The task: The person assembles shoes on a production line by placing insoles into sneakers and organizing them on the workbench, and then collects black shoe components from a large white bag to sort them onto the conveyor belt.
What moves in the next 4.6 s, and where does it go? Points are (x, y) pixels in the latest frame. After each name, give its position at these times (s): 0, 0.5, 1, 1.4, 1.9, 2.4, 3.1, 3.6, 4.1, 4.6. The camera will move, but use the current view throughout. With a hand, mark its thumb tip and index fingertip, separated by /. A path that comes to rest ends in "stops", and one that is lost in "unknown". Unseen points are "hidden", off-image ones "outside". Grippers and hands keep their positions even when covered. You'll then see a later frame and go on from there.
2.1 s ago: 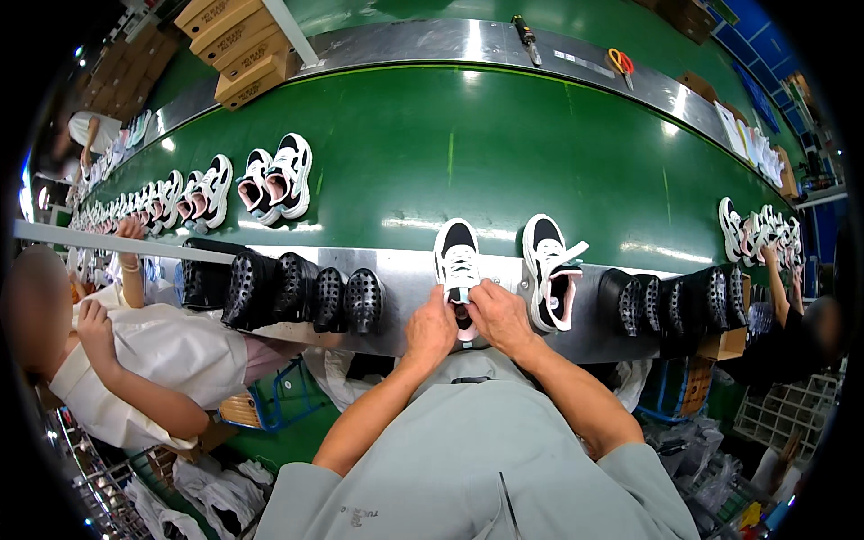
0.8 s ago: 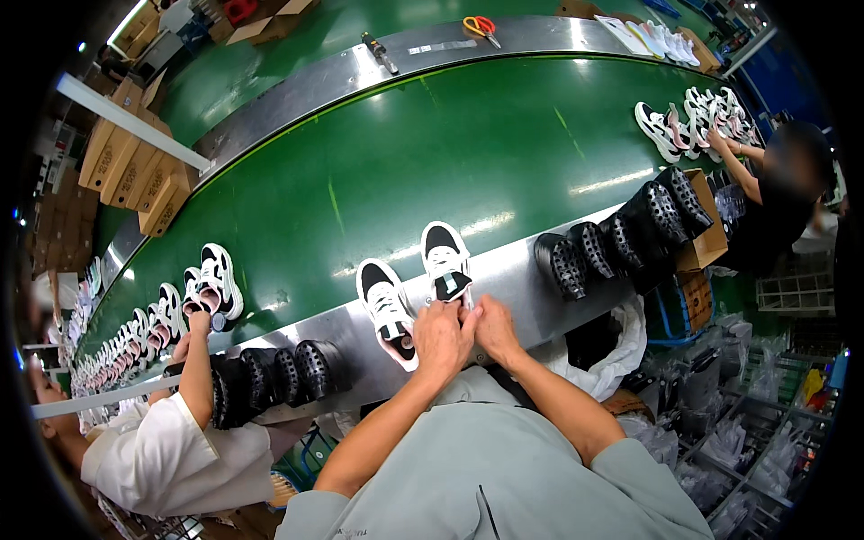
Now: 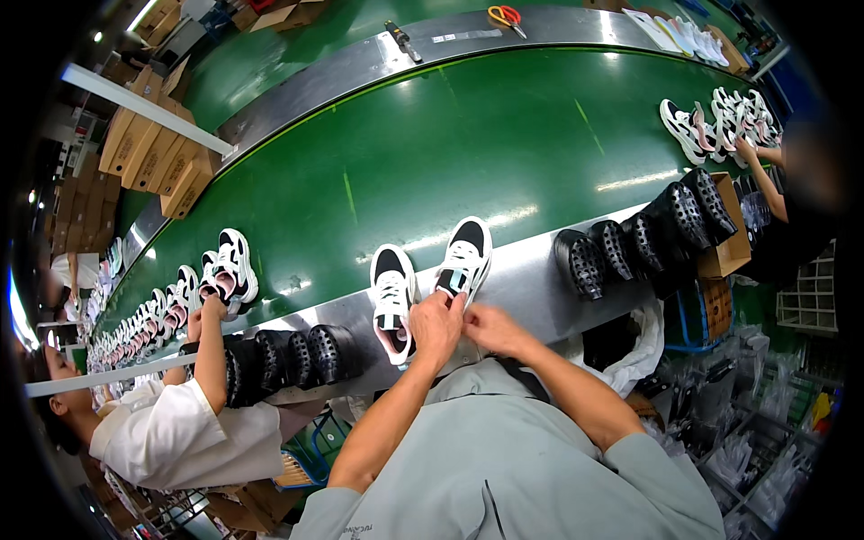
white and black sneaker: (393, 300) (393, 300) (393, 300) (393, 300) (393, 300) (385, 303) (384, 275) (288, 208) (282, 230) (282, 230)
white and black sneaker: (462, 267) (461, 287) (459, 278) (458, 276) (448, 272) (432, 294) (430, 270) (325, 193) (304, 198) (304, 198)
left hand: (465, 296)/(451, 307) (456, 301)/(450, 310) (443, 295)/(444, 310) (448, 298)/(444, 311) (444, 306)/(439, 299) (421, 350)/(382, 325) (439, 326)/(423, 318) (328, 233)/(315, 207) (525, 346)/(541, 320) (504, 347)/(531, 312)
right hand: (466, 316)/(472, 319) (464, 255)/(470, 270) (469, 293)/(475, 301) (463, 303)/(470, 313) (466, 309)/(477, 301) (458, 316)/(469, 311) (487, 335)/(491, 326) (570, 400)/(571, 398) (543, 450)/(543, 450) (593, 371)/(604, 364)

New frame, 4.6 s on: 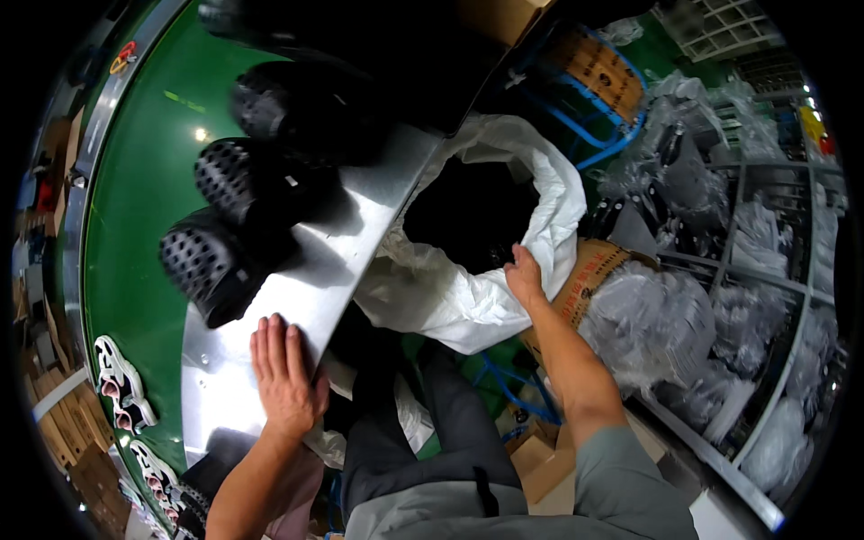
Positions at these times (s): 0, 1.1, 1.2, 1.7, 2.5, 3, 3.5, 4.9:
black perforated shoe form: hidden (548, 273) (551, 283) (349, 350) (233, 335) (219, 340) (233, 375) hidden
black perforated shoe form: hidden (467, 280) (463, 290) (330, 382) (211, 359) (212, 354) (231, 390) hidden
left hand: (318, 376)/(290, 327) (347, 371)/(311, 325) (361, 375)/(323, 327) (294, 385)/(324, 391) (226, 399)/(238, 374) (240, 393)/(252, 361) (196, 389)/(210, 342) (364, 353)/(364, 341)
right hand: (507, 265)/(514, 245) (550, 299)/(539, 272) (551, 313)/(540, 284) (360, 404)/(366, 335) (254, 369)/(262, 326) (235, 377)/(251, 330) (263, 414)/(243, 364) (512, 303)/(512, 297)

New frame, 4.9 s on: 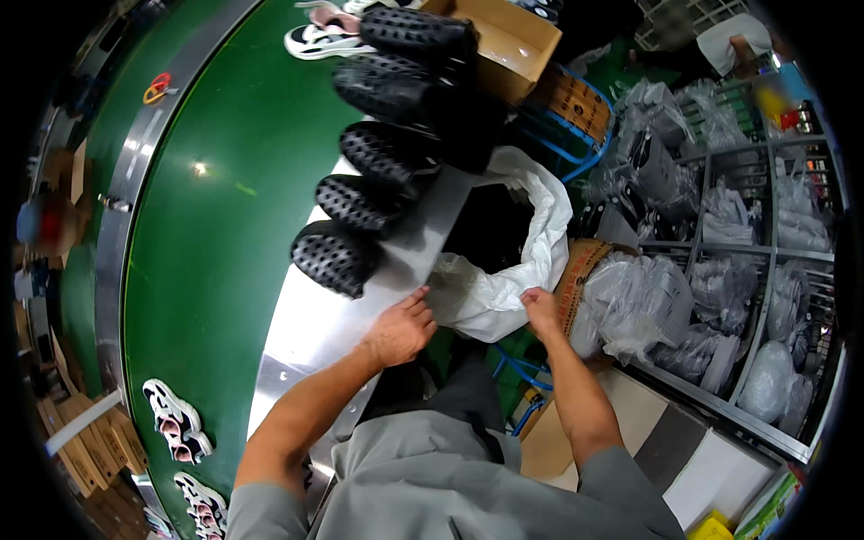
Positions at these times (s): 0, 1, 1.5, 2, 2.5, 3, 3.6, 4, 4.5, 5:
black perforated shoe form: hidden hidden (522, 240) (493, 335) (400, 400) (380, 396) outside (257, 529) outside (261, 535)
left hand: (420, 340)/(420, 330) (404, 342)/(405, 331) (405, 339)/(406, 329) (424, 308)/(471, 299) (405, 382)/(393, 326) (398, 420)/(354, 386) outside (267, 502)/(268, 522) outside (273, 503)/(268, 525)
right hand: (522, 296)/(520, 292) (475, 279)/(467, 267) (528, 239)/(528, 226) (508, 353)/(525, 320) (450, 421)/(445, 362) (400, 342)/(395, 316) (402, 380)/(398, 379) (410, 371)/(407, 370) stops

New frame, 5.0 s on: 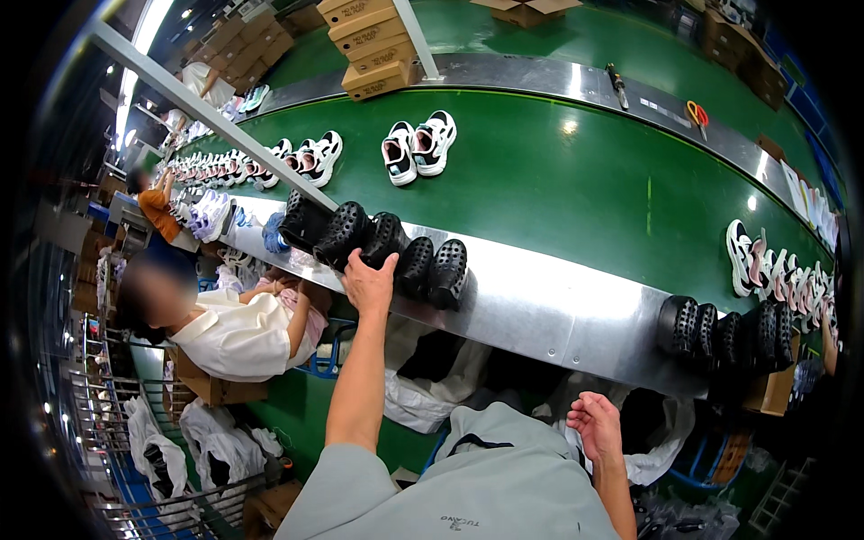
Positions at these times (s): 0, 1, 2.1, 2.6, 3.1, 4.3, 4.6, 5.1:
black perforated shoe form: hidden hidden hidden (601, 411) (613, 454) (379, 232) (373, 243) (380, 245)
black perforated shoe form: hidden hidden (598, 438) (619, 459) (621, 483) (601, 460) (616, 428) (629, 394)
left hand: (394, 257)/(356, 245) (591, 443)/(603, 435) (614, 411)/(615, 392) (616, 419)/(610, 409) (611, 458)/(628, 443) (388, 258)/(376, 224) (397, 237)/(382, 213) (620, 363)/(623, 345)
right hand: (589, 398)/(584, 396) (588, 450)/(602, 442) (592, 430)/(597, 433) (614, 456)/(619, 456) (637, 482)/(634, 455) (635, 439)/(621, 428) (656, 415)/(643, 403) (632, 437)/(648, 399)

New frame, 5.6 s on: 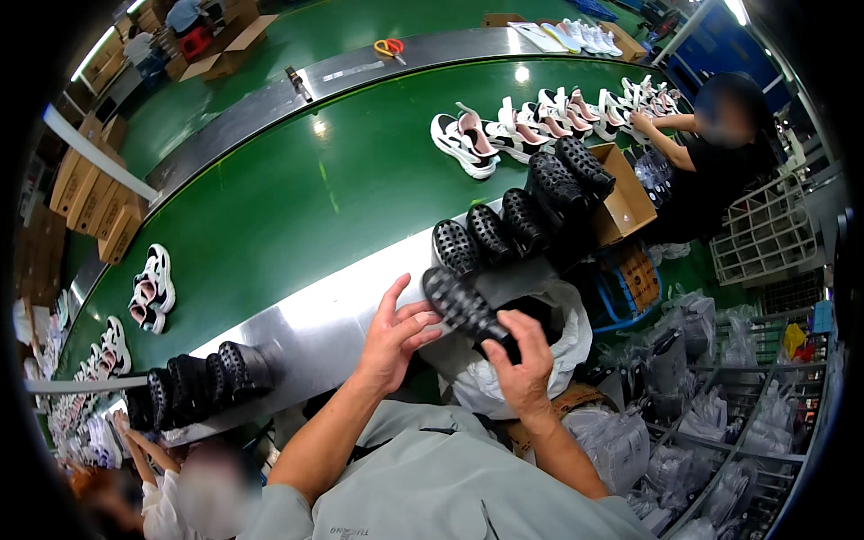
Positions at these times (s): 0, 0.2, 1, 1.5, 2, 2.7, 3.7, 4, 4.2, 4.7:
black perforated shoe form: (463, 305) (526, 227) (561, 294) (511, 278) (503, 281) stops
black perforated shoe form: hidden hidden hidden hidden hidden hidden (506, 367) (495, 343) (506, 313) (525, 217)
black perforated shoe form: hidden hidden hidden hidden hidden hidden (485, 348) (465, 333) (444, 325) (424, 317)
large white bag: (529, 348) (529, 348) (529, 348) (529, 348) (528, 336) (508, 340) (533, 339) stops
left hand: (425, 315)/(410, 283) (414, 324)/(415, 314) (405, 326)/(407, 320) (407, 333)/(414, 326) (468, 400)/(483, 385) (461, 388)/(452, 384) (497, 369)/(493, 347) (480, 355)/(476, 327) (456, 348)/(449, 314) (422, 340)/(417, 301)
right hand: (491, 339)/(509, 314) (535, 272)/(555, 254) (553, 313)/(569, 313) (479, 284)/(505, 284) (495, 393)/(500, 389) (506, 321)/(521, 318) (512, 388)/(522, 369) (494, 373)/(500, 350) (511, 355)/(517, 325) (523, 249)/(547, 221)

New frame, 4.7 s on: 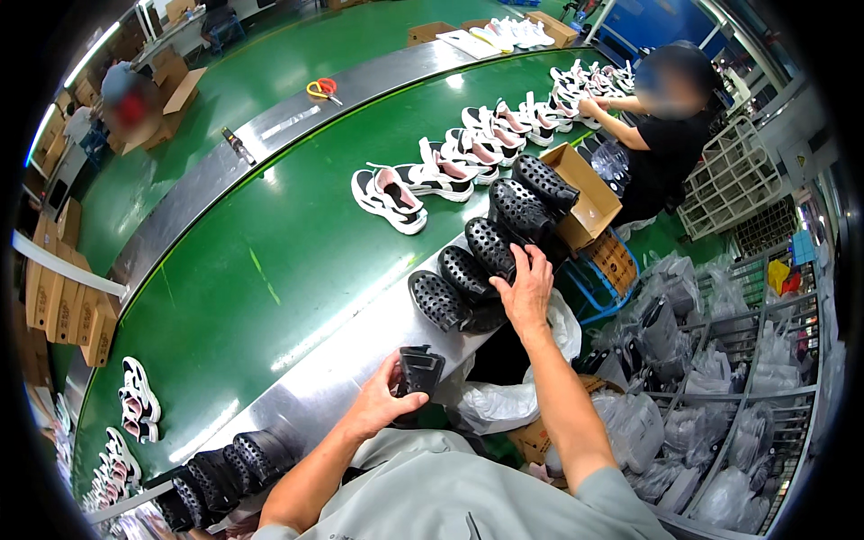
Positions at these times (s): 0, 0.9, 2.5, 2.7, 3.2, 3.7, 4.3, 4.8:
black perforated shoe form: (483, 317) hidden (479, 325) (486, 341) (470, 368) (510, 347) (491, 311) (490, 311)
black perforated shoe form: (419, 373) (489, 289) hidden hidden hidden hidden hidden hidden
white and black sneaker: (389, 198) (389, 198) (389, 198) (389, 198) (389, 198) (389, 198) (389, 198) (359, 217)
left hand: (424, 397)/(408, 356) (440, 319)/(454, 264) (435, 414)/(436, 406) (444, 390)/(440, 378) (461, 374)/(464, 364) (429, 353)/(432, 346) (420, 390)/(421, 383) (380, 251)/(382, 229)
right hand: (498, 279)/(516, 247) (487, 326)/(524, 287) (487, 317)/(497, 317) (492, 330)/(497, 321) (477, 401)/(491, 371) (503, 366)/(518, 358) (474, 335)/(500, 316) (492, 415)/(502, 408)

